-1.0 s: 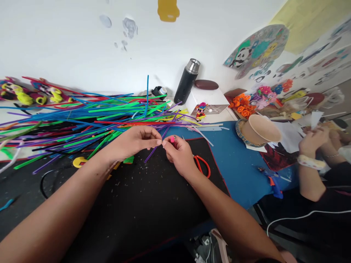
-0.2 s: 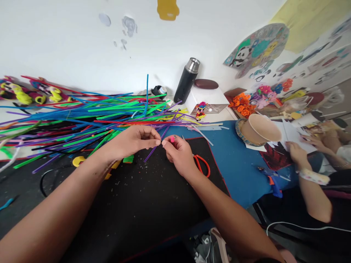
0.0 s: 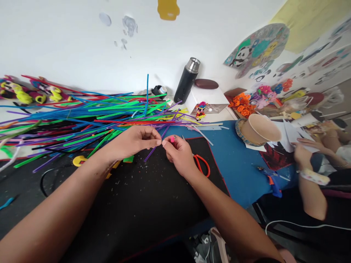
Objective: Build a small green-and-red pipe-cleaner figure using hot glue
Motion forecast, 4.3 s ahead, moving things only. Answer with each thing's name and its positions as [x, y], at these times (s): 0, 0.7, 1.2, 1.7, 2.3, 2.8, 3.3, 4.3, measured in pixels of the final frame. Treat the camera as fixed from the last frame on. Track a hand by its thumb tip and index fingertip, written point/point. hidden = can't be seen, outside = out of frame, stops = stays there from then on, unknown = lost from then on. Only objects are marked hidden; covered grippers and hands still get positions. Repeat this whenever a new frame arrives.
red and pink lighter: [172, 140] [184, 137] [182, 129] [180, 130] [184, 129] [139, 202] [99, 225] [96, 229]
left hand: [166, 144]/[160, 145] [163, 138]/[156, 140] [161, 137]/[156, 140] [162, 136]/[157, 140] [162, 136]/[157, 140] [162, 137]/[155, 140] [163, 153]/[162, 154] [165, 156]/[163, 162]
right hand: [162, 140]/[166, 146] [179, 137]/[183, 143] [178, 131]/[181, 134] [177, 132]/[179, 135] [179, 131]/[185, 135] [119, 229]/[138, 215] [89, 245]/[105, 235] [92, 237]/[99, 234]

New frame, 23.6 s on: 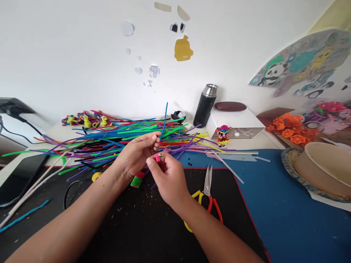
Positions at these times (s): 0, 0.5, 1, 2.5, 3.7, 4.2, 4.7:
red and pink lighter: [160, 159] [177, 147] stops
left hand: [160, 137]/[159, 134] [157, 132]/[156, 134] [162, 139]/[162, 140] [168, 146]/[165, 146] [165, 142]/[160, 145] stops
right hand: [147, 159]/[152, 167] [165, 143]/[167, 152] [165, 141]/[167, 149] [163, 145]/[166, 151] stops

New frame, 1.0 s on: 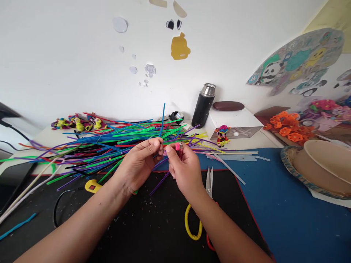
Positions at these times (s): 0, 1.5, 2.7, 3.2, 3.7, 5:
left hand: [161, 142]/[160, 143] [168, 150]/[165, 149] [164, 145]/[159, 148] [166, 148]/[161, 150] [165, 146]/[161, 148] [168, 151]/[164, 152]

